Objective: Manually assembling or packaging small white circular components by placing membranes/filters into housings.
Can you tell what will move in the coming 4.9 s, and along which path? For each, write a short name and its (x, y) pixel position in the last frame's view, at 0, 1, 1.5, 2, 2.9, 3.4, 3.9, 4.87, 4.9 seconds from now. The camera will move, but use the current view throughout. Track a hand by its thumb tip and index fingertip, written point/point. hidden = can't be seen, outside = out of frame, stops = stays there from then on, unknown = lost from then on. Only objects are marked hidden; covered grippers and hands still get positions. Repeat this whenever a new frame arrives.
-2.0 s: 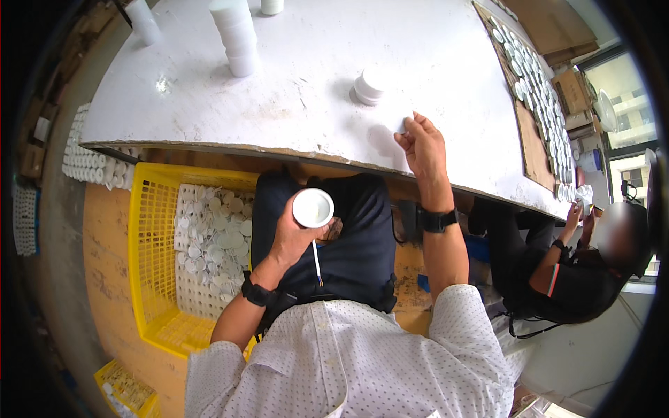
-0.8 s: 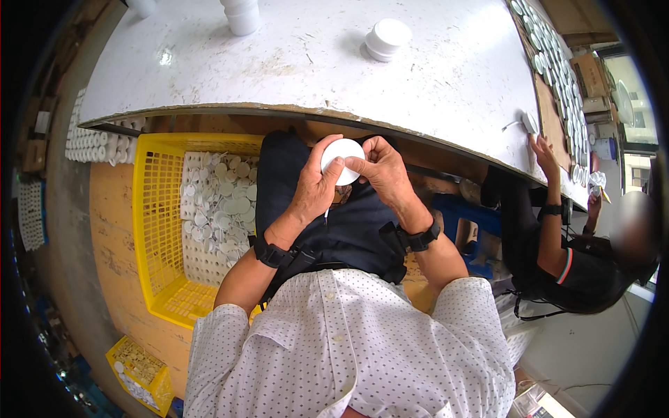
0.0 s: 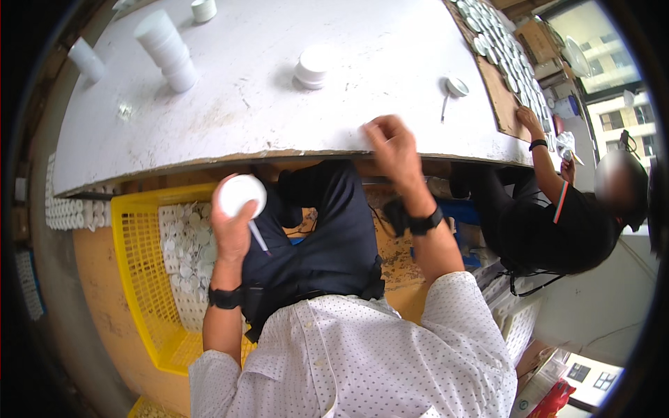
white round lamp housing with wire: (456, 87) (384, 126) (288, 188) (273, 205) (290, 183) (298, 193) (292, 197) (172, 275) (173, 278)
thin white disc: (314, 57) (314, 57) (314, 57) (322, 58) (323, 168) (298, 189) (294, 194) hidden hidden
left hand: (253, 202)/(236, 178) (234, 201)/(242, 196) (314, 202)/(290, 173) (299, 214)/(275, 191) (312, 201)/(286, 162) (306, 196)/(289, 168) (300, 199)/(289, 172) (175, 267)/(167, 266) (176, 274)/(167, 273)
right hand: (366, 128)/(374, 126) (392, 177)/(390, 183) (322, 241)/(323, 239) (335, 54)/(343, 63) (335, 162)/(332, 163) (306, 184)/(314, 179) (302, 188)/(313, 187) (423, 127)/(425, 124) (417, 132)/(419, 129)

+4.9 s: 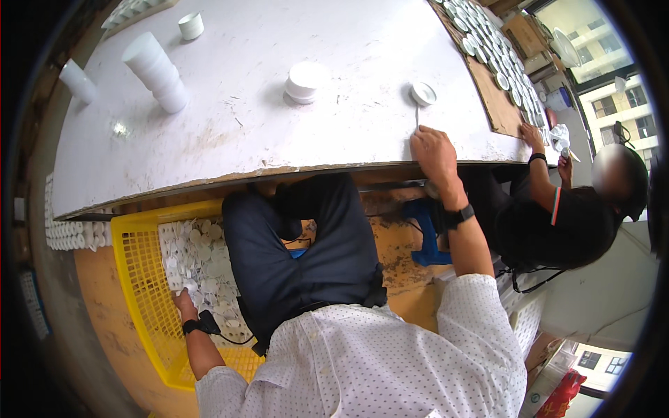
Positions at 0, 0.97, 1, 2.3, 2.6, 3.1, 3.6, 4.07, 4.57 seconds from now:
white round lamp housing with wire: (423, 94) (373, 157) (365, 161) (280, 207) (287, 198) (295, 201) (291, 204) (297, 206) (305, 211)
thin white disc: (307, 75) (307, 75) (307, 75) (331, 135) (329, 167) (292, 202) (289, 205) (294, 207) (302, 212)
left hand: (183, 287)/(174, 285) (335, 223)/(321, 190) (339, 220)/(322, 187) (297, 221)/(273, 191) (301, 212)/(278, 180) (301, 208)/(288, 181) (291, 207)/(283, 185) (295, 210)/(289, 189) (303, 215)/(297, 191)
right hand: (414, 141)/(416, 137) (373, 216)/(364, 213) (369, 221)/(360, 218) (348, 129)/(347, 136) (342, 162)/(339, 165) (324, 217)/(304, 203) (312, 222)/(298, 207) (319, 220)/(303, 211) (316, 207)/(325, 204)

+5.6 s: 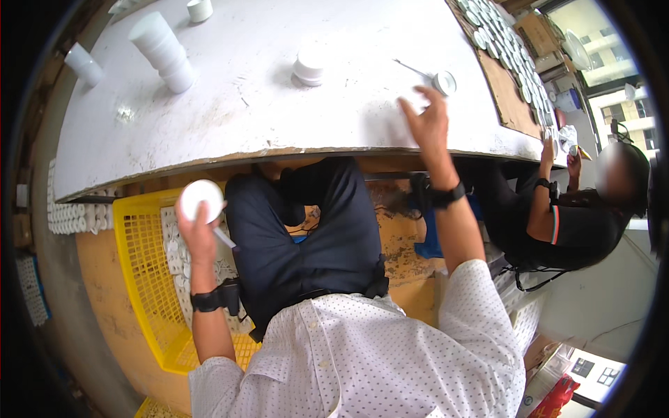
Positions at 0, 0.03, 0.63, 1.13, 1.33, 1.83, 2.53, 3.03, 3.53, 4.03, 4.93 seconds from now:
white round lamp housing with wire: (444, 83) (444, 83) (438, 101) (302, 204) (282, 207) (286, 216) (292, 193) (297, 188) (296, 194) (252, 204) hidden
white round lamp housing with wire: hidden hidden hidden hidden hidden hidden hidden hidden (454, 69) (454, 69) (433, 66)
thin white disc: hidden hidden (306, 60) (306, 60) (306, 60) (315, 60) (334, 129) (296, 188) (294, 195) (252, 202) hidden
left hand: (199, 203)/(192, 189) (186, 204)/(182, 193) (187, 244)/(180, 239) (316, 220)/(296, 175) (300, 224)/(274, 188) (301, 233)/(278, 203) (305, 211)/(283, 176) (308, 198)/(287, 170) (299, 198)/(286, 175) (254, 199)/(245, 185) (198, 287)/(191, 289)
right hand: (397, 103)/(414, 91) (412, 93)/(431, 80) (429, 109)/(455, 91) (315, 233)/(292, 167) (304, 171)/(310, 130) (332, 59)/(337, 71) (352, 123)/(353, 132) (310, 183)/(310, 179) (305, 187)/(316, 188) (332, 146)/(328, 149) (410, 94)/(409, 93)

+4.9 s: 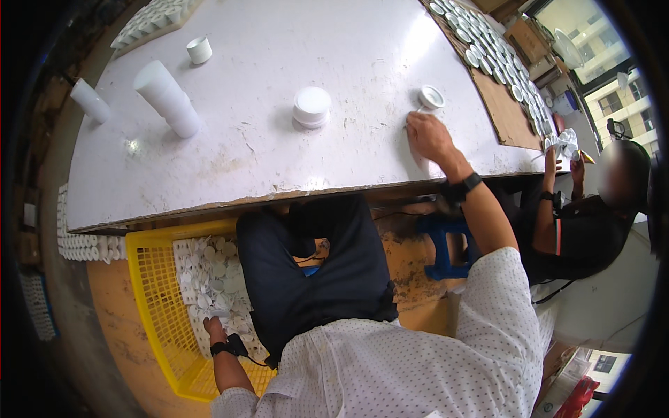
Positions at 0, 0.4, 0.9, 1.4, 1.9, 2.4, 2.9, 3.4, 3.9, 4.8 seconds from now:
white round lamp housing with wire: (431, 97) (376, 143) (290, 236) (278, 262) (278, 262) (282, 240) (288, 238) (285, 244) (289, 251) (295, 283)
thin white disc: (311, 100) (311, 100) (311, 100) (319, 98) (326, 100) (327, 170) (304, 223) (292, 230) (299, 238) (297, 248)
left hand: (213, 315)/(206, 316) (233, 255)/(232, 248) (322, 239)/(305, 218) (309, 264)/(277, 240) (310, 264)/(278, 239) (307, 243)/(278, 214) (309, 244)/(288, 208) (295, 234)/(288, 211) (298, 238)/(294, 219) (295, 242)/(294, 225)
right hand: (411, 125)/(411, 124) (391, 205)/(378, 189) (342, 285)/(326, 281) (334, 91)/(347, 97) (339, 96)/(345, 102) (342, 166)/(338, 168) (329, 225)/(316, 216) (313, 250)/(301, 237) (320, 255)/(307, 248) (307, 235)/(317, 236)

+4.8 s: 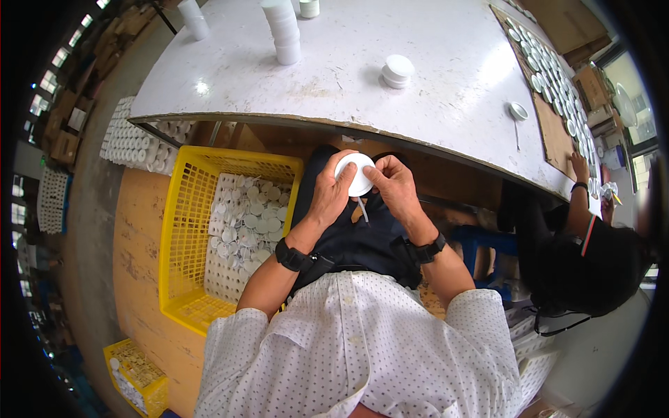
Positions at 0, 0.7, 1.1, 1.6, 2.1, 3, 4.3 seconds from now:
white round lamp housing with wire: (354, 175) (256, 165) (241, 218) hidden hidden hidden hidden
white round lamp housing with wire: (517, 111) (517, 111) (522, 126) (466, 126) (436, 118) (340, 149) (335, 144)
thin white disc: (354, 173) (256, 164) (240, 217) hidden hidden hidden hidden
thin white disc: (398, 66) (398, 66) (398, 66) (398, 66) (398, 66) (401, 63) (384, 122)
left hand: (356, 165)/(357, 154) (260, 169)/(251, 152) (245, 219)/(231, 212) (261, 199)/(258, 191) (381, 158)/(378, 146) (358, 173)/(339, 148) (354, 169)/(340, 136)
right hand: (366, 167)/(374, 172) (495, 127)/(500, 128) (523, 157)/(524, 161) (488, 167)/(495, 164) (439, 167)/(434, 169) (419, 64)/(424, 79) (404, 132)/(398, 120)

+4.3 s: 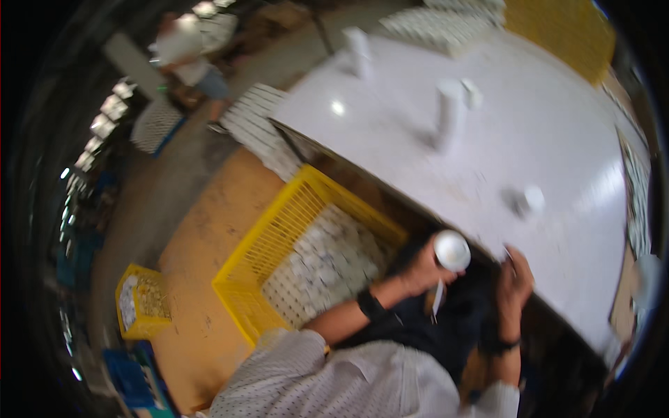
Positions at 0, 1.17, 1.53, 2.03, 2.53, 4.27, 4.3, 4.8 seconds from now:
white round lamp housing with wire: (452, 251) (454, 258) (456, 262) (458, 265) (351, 228) hidden hidden hidden
white round lamp housing with wire: hidden (585, 227) (585, 227) (585, 227) (592, 226) (441, 288) (439, 287) (436, 282)
thin white disc: (499, 249) (453, 257) (454, 261) (456, 265) (347, 227) hidden hidden hidden
left hand: (454, 275)/(456, 239) (449, 253)/(454, 238) (452, 259)/(457, 242) (454, 260)/(461, 247) (349, 237)/(346, 218) (432, 313)/(440, 275) stops
right hand: (509, 259)/(509, 247) (464, 269)/(470, 256) (462, 254)/(467, 260) (462, 260)/(468, 265) (580, 225)/(597, 226) (531, 193)/(539, 203) (532, 192)/(538, 203) (548, 194)/(546, 201)

